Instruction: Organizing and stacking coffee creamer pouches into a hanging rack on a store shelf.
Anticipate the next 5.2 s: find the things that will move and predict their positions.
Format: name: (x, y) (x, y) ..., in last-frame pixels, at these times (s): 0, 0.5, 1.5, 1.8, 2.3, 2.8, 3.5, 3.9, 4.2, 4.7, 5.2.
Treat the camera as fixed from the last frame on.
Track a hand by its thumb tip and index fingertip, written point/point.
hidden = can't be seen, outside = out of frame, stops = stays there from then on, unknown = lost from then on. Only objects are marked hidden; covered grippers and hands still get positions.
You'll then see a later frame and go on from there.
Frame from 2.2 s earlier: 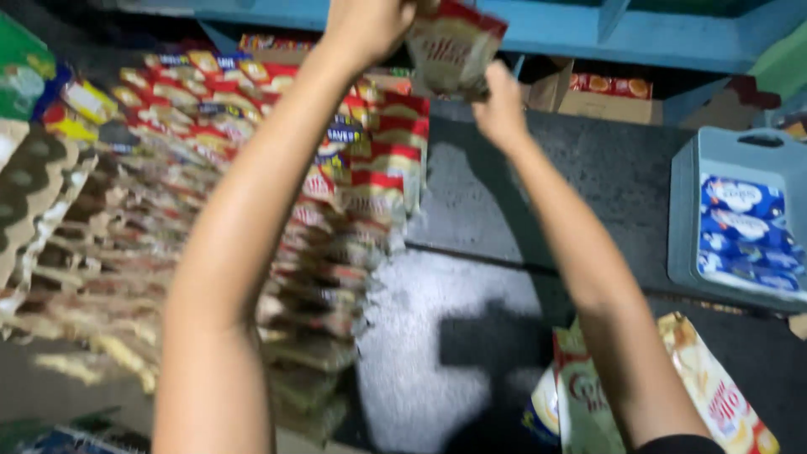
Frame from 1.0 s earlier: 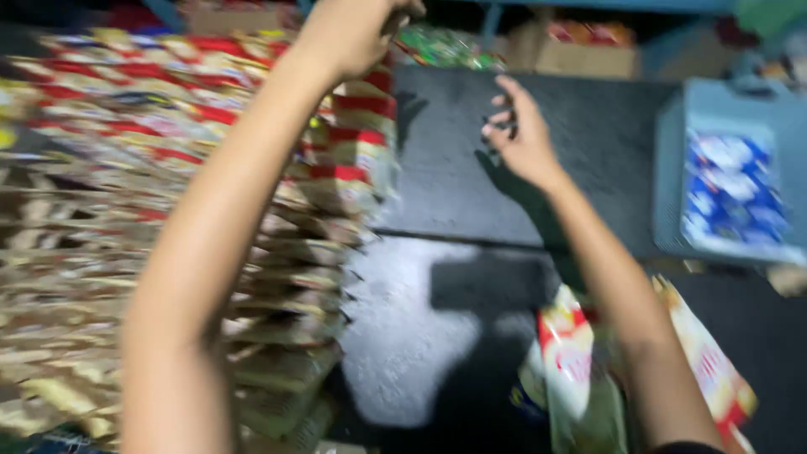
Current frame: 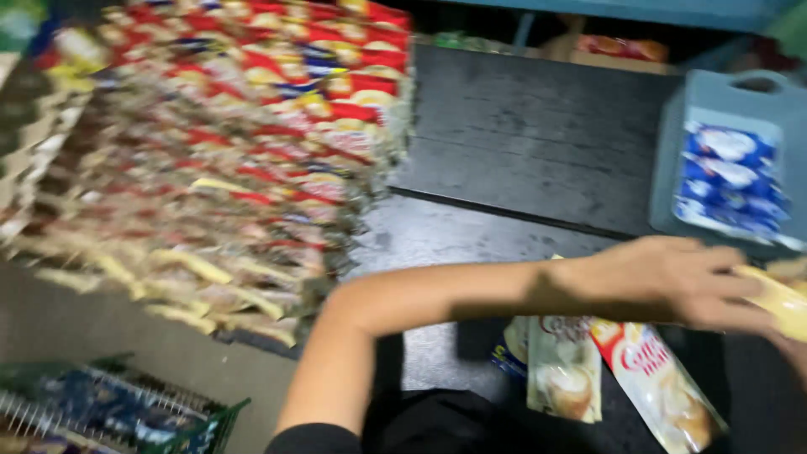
red and cream Coffee-mate pouch: (777, 300) (540, 356) (509, 372) (554, 352) (512, 373) (503, 378) (516, 379) (457, 302) (441, 307) (465, 366) (418, 352)
left hand: (724, 301)/(779, 322) (494, 327)/(527, 318) (450, 394)/(473, 381) (403, 448)/(418, 451) (347, 335)/(284, 332) (406, 371)/(321, 391) (471, 396)/(466, 380) (417, 336)/(401, 341) (375, 334)/(360, 337) (451, 389)/(437, 321) (398, 380)/(404, 342)

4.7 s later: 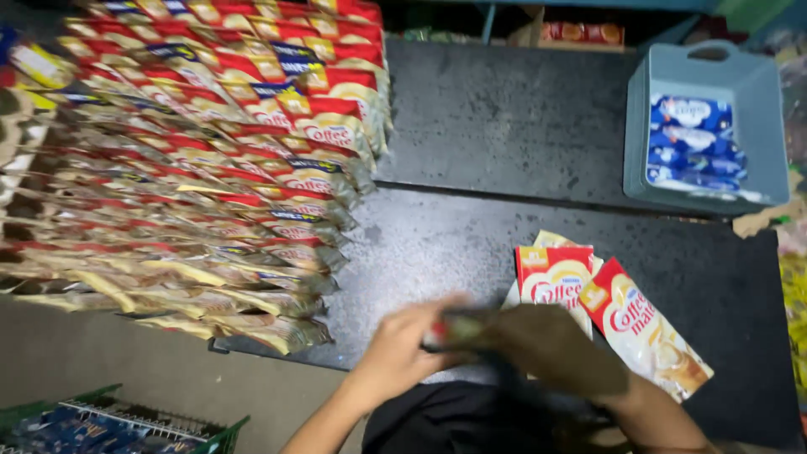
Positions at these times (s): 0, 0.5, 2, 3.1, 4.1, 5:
red and cream Coffee-mate pouch: (477, 330) (437, 310) outside outside hidden hidden
red and cream Coffee-mate pouch: (644, 330) (644, 330) (644, 330) (644, 330) (612, 277) (532, 370)
left hand: (463, 355)/(446, 288) (416, 341)/(420, 301) outside outside (549, 313)/(560, 315) (477, 414)/(470, 369)
right hand: (506, 338)/(482, 325) (428, 347)/(417, 287) outside outside (630, 316)/(651, 322) (608, 371)/(597, 352)

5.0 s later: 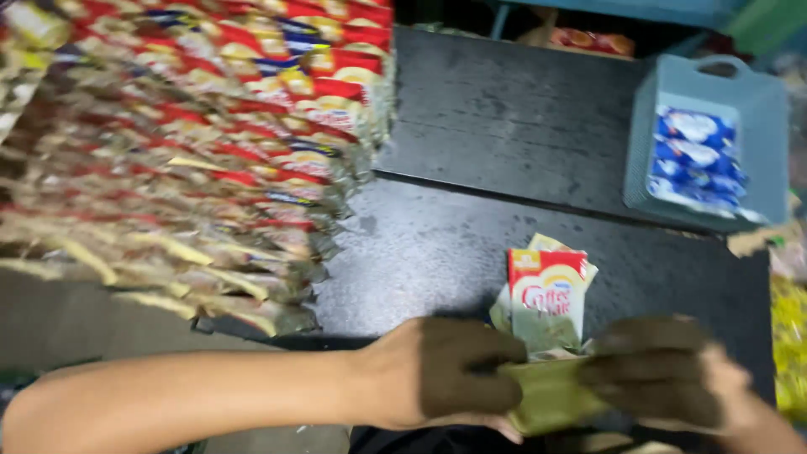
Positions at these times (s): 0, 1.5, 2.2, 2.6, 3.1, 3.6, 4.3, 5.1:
red and cream Coffee-mate pouch: (552, 393) (495, 259) (486, 238) (459, 248) (466, 274) (452, 279) (481, 239) (493, 257)
left hand: (501, 434)/(494, 389) (445, 297)/(463, 286) (464, 279)/(440, 202) (450, 268)/(438, 225) (452, 288)/(454, 262) (437, 261)/(435, 235) (465, 352)/(416, 247) (454, 352)/(476, 308)
right hand: (623, 399)/(612, 380) (691, 239)/(622, 158) (490, 255)/(490, 225) (473, 255)/(473, 225) (494, 276)/(490, 258) (454, 326)/(445, 287) (477, 318)/(472, 262) (513, 368)/(505, 334)

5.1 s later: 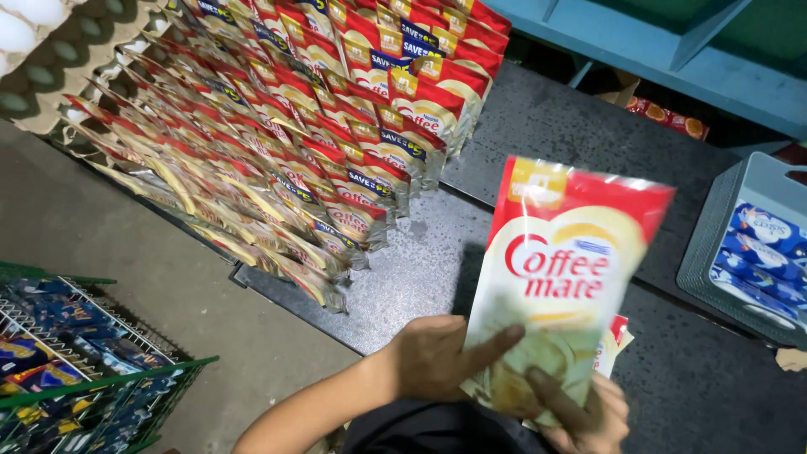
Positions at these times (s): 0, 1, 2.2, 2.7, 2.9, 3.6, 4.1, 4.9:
red and cream Coffee-mate pouch: (559, 288) (483, 297) (489, 296) (489, 310) (494, 321) outside outside outside
left hand: (479, 368)/(518, 333) (452, 350)/(458, 308) (464, 350)/(467, 308) (447, 347)/(462, 337) (442, 376)/(460, 367) unknown
right hand: (532, 407)/(537, 369) (506, 360)/(502, 333) (509, 359)/(498, 349) (516, 346)/(516, 330) (508, 332)/(496, 322) outside outside outside

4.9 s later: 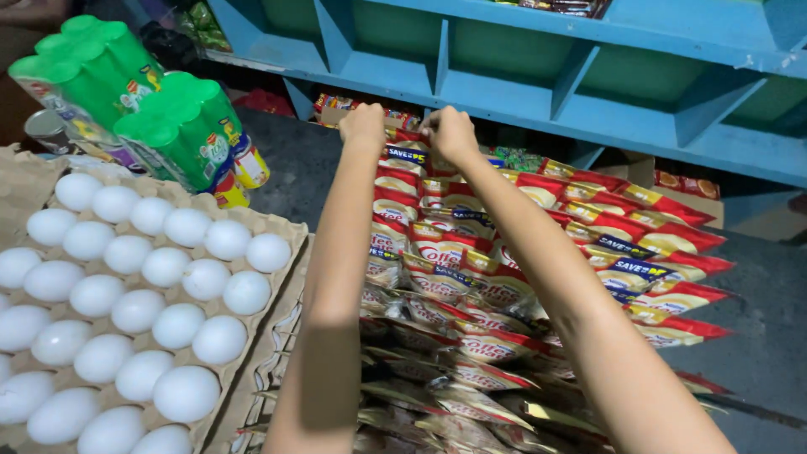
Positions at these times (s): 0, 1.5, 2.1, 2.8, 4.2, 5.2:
right hand: (425, 133)/(422, 129) outside outside outside outside outside

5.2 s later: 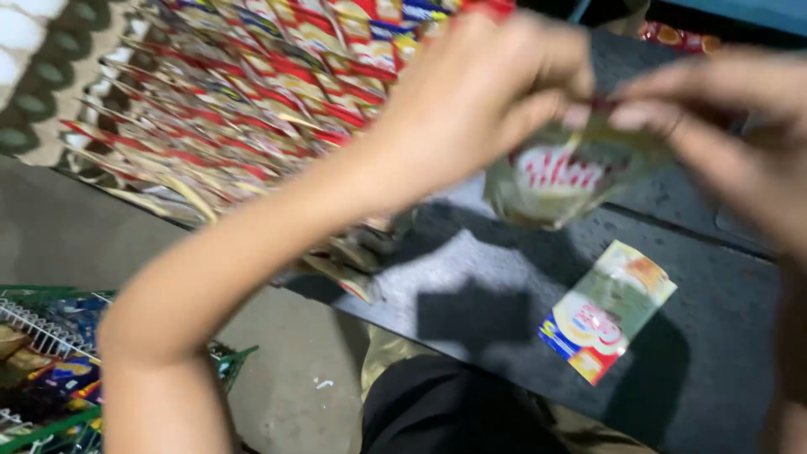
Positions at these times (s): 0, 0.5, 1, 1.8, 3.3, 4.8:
red and cream Coffee-mate pouch: (567, 164) outside outside outside hidden hidden
Coffee-mate pouch with blue promo label: (607, 311) (607, 311) (607, 311) (607, 311) (649, 331) (554, 320)

